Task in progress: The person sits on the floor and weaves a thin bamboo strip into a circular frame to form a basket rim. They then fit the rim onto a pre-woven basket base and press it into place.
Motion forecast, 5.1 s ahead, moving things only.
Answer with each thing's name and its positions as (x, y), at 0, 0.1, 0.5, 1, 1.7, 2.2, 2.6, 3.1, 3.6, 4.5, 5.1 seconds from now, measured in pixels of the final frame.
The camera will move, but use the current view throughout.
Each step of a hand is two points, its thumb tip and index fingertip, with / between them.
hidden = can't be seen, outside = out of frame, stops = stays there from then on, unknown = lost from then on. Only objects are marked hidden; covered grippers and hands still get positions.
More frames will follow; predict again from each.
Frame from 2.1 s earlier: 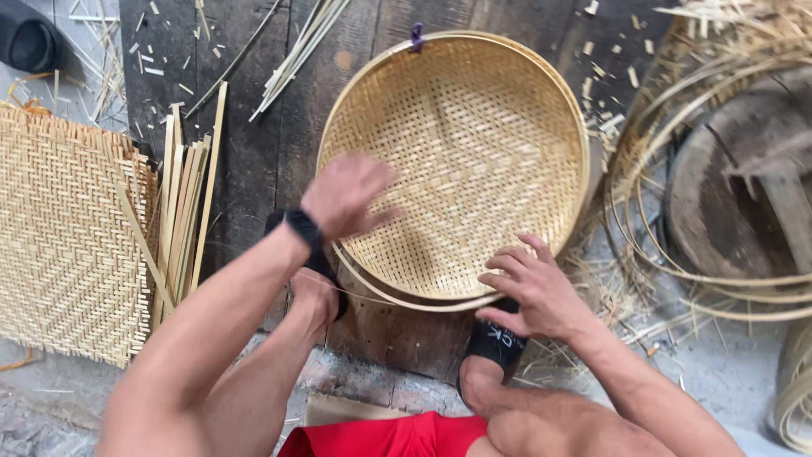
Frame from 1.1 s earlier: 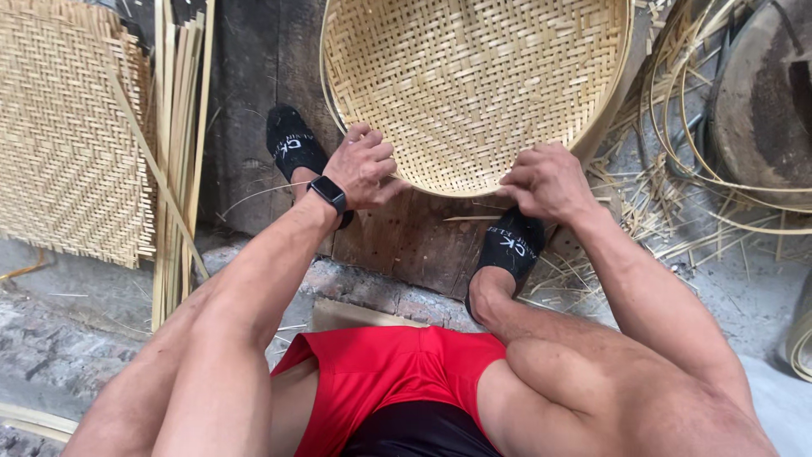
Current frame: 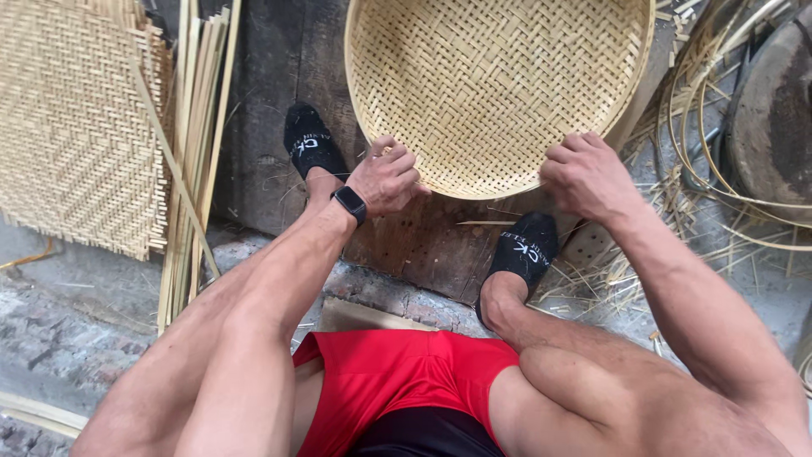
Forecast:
round woven bamboo basket with rim: (499, 57) (497, 59) (491, 68) (484, 50) (514, 61) (498, 87) (503, 89) (504, 85) (503, 83) (488, 60) (487, 72)
left hand: (428, 186)/(413, 177) (432, 186)/(415, 181) (431, 187)/(419, 183) (435, 182)/(419, 172) (444, 190)/(425, 173) (432, 213)/(411, 197) (434, 217)/(410, 201) (434, 211)/(412, 194) (434, 206)/(413, 189) (444, 200)/(421, 174) (449, 198)/(420, 181)
right hand: (551, 188)/(551, 179) (504, 210)/(507, 190) (497, 195)/(506, 187) (510, 182)/(506, 181) (534, 217)/(535, 199) outside outside outside outside (535, 144)/(555, 118) (473, 198)/(475, 188)

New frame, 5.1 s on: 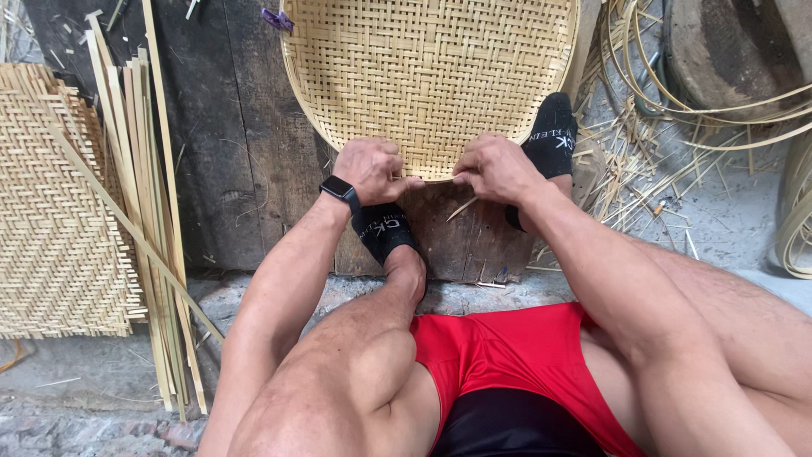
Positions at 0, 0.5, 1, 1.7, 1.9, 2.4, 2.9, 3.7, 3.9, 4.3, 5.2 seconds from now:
round woven bamboo basket with rim: (429, 51) (433, 48) (427, 59) (429, 65) (428, 57) (433, 56) (419, 47) (416, 47) (419, 48) (420, 36) (422, 41)
left hand: (425, 185)/(392, 176) (411, 191)/(399, 160) (401, 177)/(392, 175) (403, 183)/(391, 175) (401, 184)/(390, 169) (343, 144)/(348, 156) (367, 151)/(367, 152) (400, 171)/(386, 154) (414, 188)/(404, 174) (394, 164)/(373, 136) (392, 168)/(382, 158)
right hand: (449, 178)/(448, 168) (458, 177)/(460, 175) (418, 184)/(415, 175) (426, 183)/(427, 174) (427, 185)/(434, 170) (409, 183)/(428, 174) (473, 134)/(480, 150) (422, 189)/(432, 160) (425, 181)/(435, 168) (432, 183)/(443, 170) (400, 184)/(407, 172)

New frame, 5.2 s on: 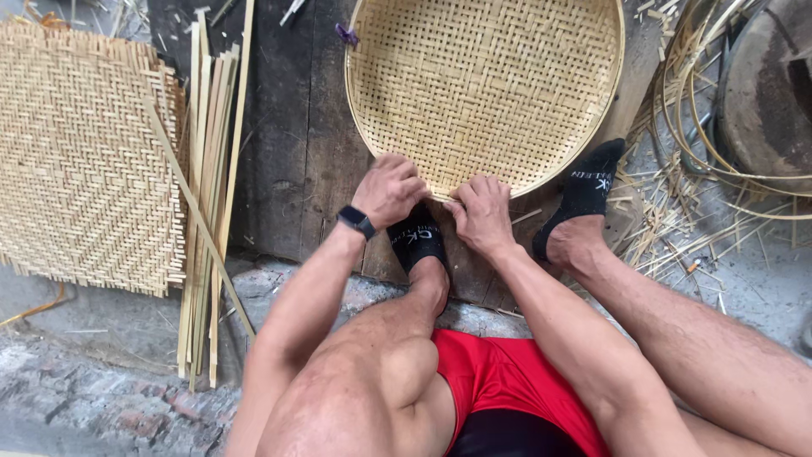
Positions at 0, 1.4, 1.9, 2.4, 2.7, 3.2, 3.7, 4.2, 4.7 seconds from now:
round woven bamboo basket with rim: (485, 70) (463, 62) (461, 57) (456, 68) (479, 64) (480, 62) (482, 58) (504, 103) (508, 99)
left hand: (434, 182)/(427, 170) (515, 185)/(497, 183) (484, 194)/(466, 195) (509, 202)/(514, 156) (483, 202)/(501, 167) (475, 201)/(489, 174) (515, 198)/(530, 162) (403, 77)/(382, 77) outside/(418, 5)
right hand: (439, 198)/(447, 188) (588, 85)/(588, 82) (579, 103)/(580, 107) (566, 109)/(570, 121) (564, 131)/(572, 128) (580, 120)/(594, 116) (580, 115)/(586, 117) (616, 86)/(637, 93) (618, 95)/(633, 112)

